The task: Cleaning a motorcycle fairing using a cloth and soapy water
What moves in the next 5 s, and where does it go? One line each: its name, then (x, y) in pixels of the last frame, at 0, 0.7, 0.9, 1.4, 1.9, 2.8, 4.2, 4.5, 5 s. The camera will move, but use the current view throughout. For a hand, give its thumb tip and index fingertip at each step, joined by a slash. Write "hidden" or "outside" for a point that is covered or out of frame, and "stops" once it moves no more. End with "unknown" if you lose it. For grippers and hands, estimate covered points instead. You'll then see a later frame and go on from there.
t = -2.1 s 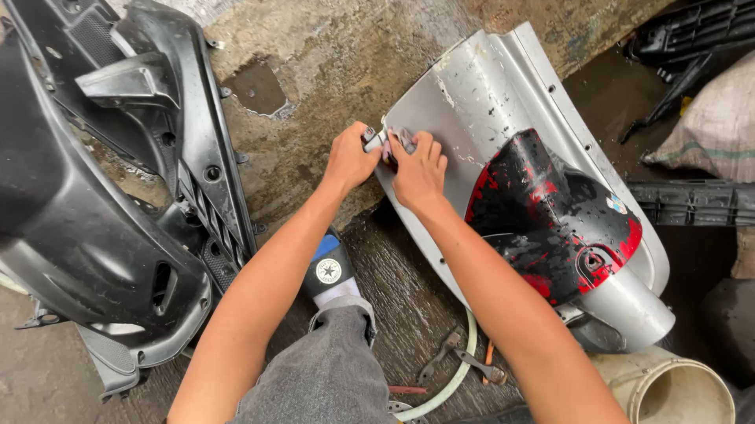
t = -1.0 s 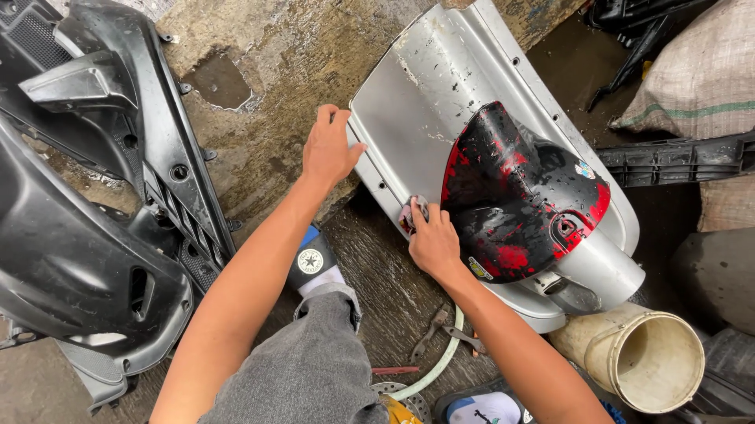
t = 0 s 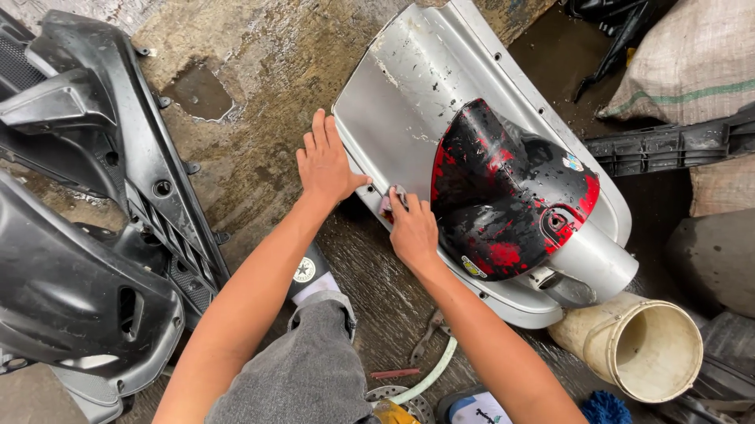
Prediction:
small pinkish-grey cloth: (392, 203) (516, 263) (554, 281) (653, 329) (606, 296) (532, 222) (463, 224) (498, 212) (488, 213)
left hand: (368, 182)/(328, 119) (369, 175)/(355, 133) (363, 175)/(359, 146) (357, 175)/(358, 151) (364, 195)/(365, 157) (379, 182)/(365, 161) (375, 186)/(363, 140) stops
right hand: (396, 212)/(392, 190) (440, 259)/(444, 253) (477, 281)/(472, 276) (650, 326)/(642, 309) (605, 306)/(612, 288) (534, 239)/(526, 216) (467, 234)/(457, 228) (501, 218)/(496, 208) (494, 221)/(484, 214)

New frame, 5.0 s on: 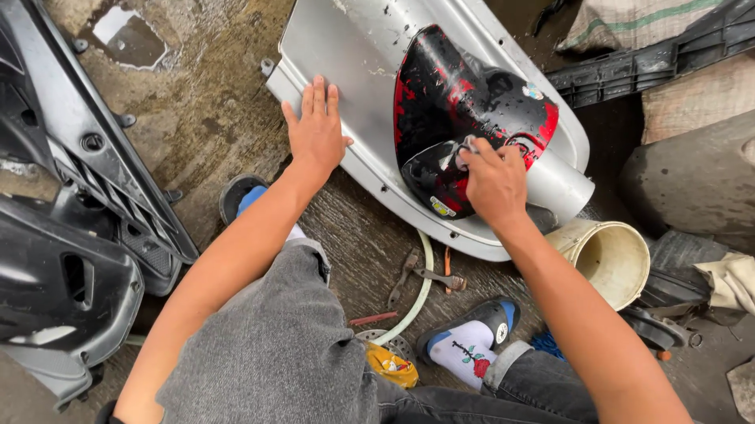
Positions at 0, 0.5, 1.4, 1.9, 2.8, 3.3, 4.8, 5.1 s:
small pinkish-grey cloth: (466, 153) (442, 158) (399, 171) (406, 170) (416, 166) (480, 155) (471, 194) (433, 201)
right hand: (473, 160)/(462, 155) (446, 167)/(437, 162) (404, 175)/(399, 176) (407, 175)/(406, 178) (418, 171)/(415, 173) (477, 163)/(474, 153) (473, 201)/(465, 203) (439, 210)/(436, 216)

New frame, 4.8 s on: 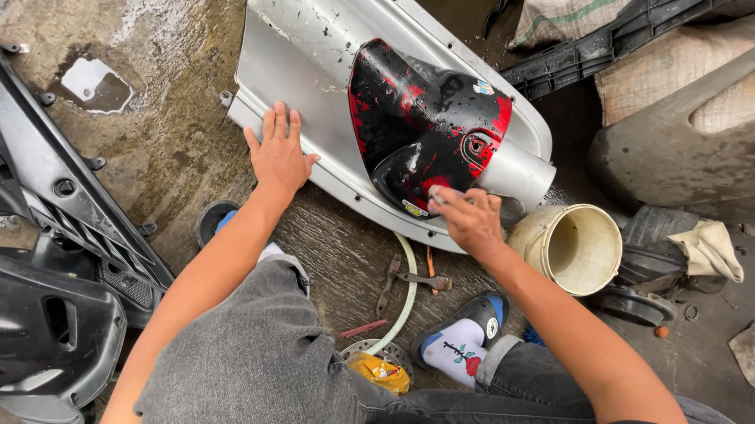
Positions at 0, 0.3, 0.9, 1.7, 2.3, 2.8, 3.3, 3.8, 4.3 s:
small pinkish-grey cloth: (438, 197) (405, 207) (392, 204) (469, 139) (562, 238) (551, 235) (580, 205) (409, 103) (349, 61)
right hand: (441, 203)/(433, 206) (411, 216)/(410, 222) (401, 205)/(401, 217) (474, 147)/(466, 132) (563, 244)/(554, 236) (557, 247)/(548, 233) (589, 218)/(574, 208) (409, 126)/(404, 94) (355, 74)/(348, 39)

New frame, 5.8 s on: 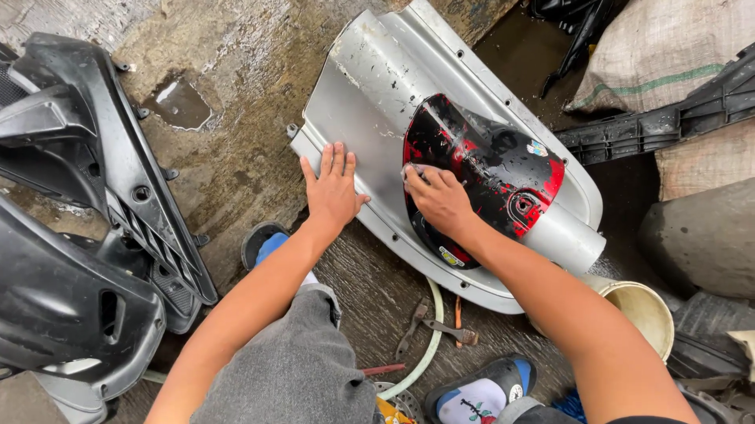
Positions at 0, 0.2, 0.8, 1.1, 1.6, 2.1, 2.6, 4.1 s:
small pinkish-grey cloth: (410, 172) (412, 156) (424, 198) (416, 197) (418, 191) (453, 162) (380, 105) (409, 61)
right hand: (410, 184)/(410, 179) (406, 162)/(415, 162) (425, 204)/(429, 206) (415, 199)/(422, 205) (416, 192)/(426, 199) (452, 170)/(448, 155) (381, 115)/(381, 84) (411, 69)/(409, 50)

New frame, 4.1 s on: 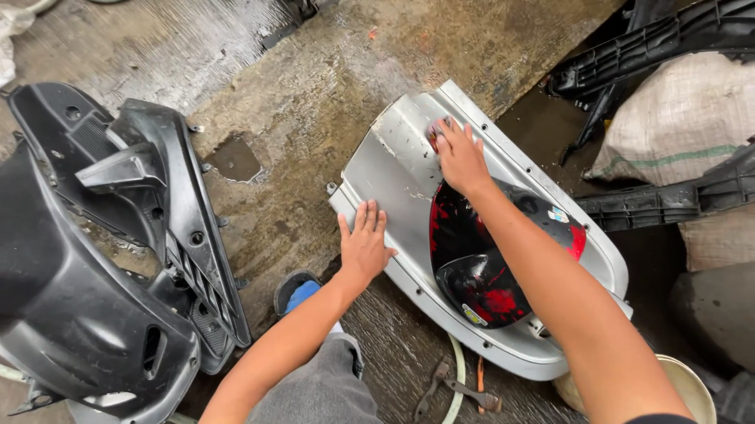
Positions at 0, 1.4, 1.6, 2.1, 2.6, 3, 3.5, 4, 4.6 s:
small pinkish-grey cloth: (438, 132) (507, 196) (536, 217) (540, 238) (562, 239) (580, 235) (579, 269) (582, 343) outside
left hand: (395, 252)/(381, 213) (393, 250)/(378, 213) (393, 251)/(380, 213) (391, 250)/(377, 213) (391, 250)/(377, 213) (391, 249)/(378, 213) (394, 247)/(380, 210) (382, 247)/(370, 208) (377, 205)/(381, 172)
right hand: (439, 139)/(438, 122) (474, 202)/(486, 180) (501, 219)/(513, 206) (494, 244)/(507, 216) (525, 243)/(532, 221) (551, 240)/(561, 224) (540, 269)/(557, 247) (543, 310)/(535, 292) (648, 343)/(642, 343)

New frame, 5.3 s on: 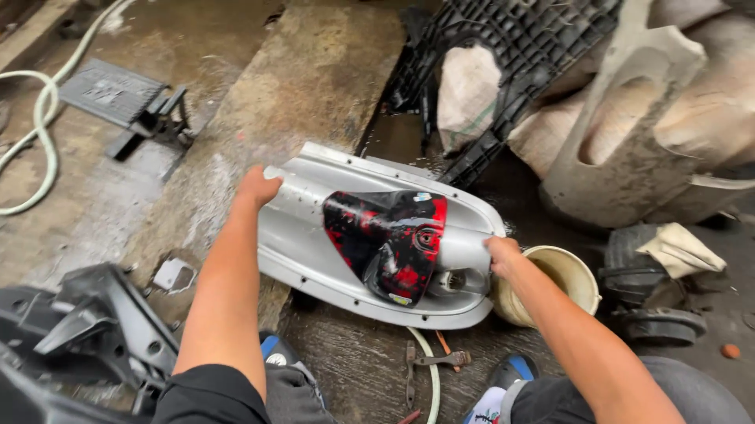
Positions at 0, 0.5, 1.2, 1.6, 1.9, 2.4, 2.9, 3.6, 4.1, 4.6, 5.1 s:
silver fairing with black and red panel: (375, 236) (366, 227) (413, 171) (423, 149) (394, 168) (374, 197) (347, 187) (346, 222) (372, 235) (371, 235) (361, 230)
left hand: (280, 179)/(262, 170) (251, 183)/(231, 185) (266, 251)/(263, 256) (371, 154)/(367, 107) (388, 136)/(369, 94) (385, 120)/(380, 90) (357, 100)/(337, 89) (249, 175)/(236, 183) (272, 217)/(257, 222) (274, 225)/(259, 229) (265, 214)/(241, 205)
right hand: (484, 241)/(497, 244) (482, 209)/(485, 208) (510, 80)/(513, 96) (480, 33)/(485, 50) (417, 40)/(425, 52) (385, 97)/(394, 104) (475, 215)/(477, 212) (483, 269)/(493, 269) (504, 250)/(514, 249) (503, 245)/(513, 244) (556, 217)/(562, 209)

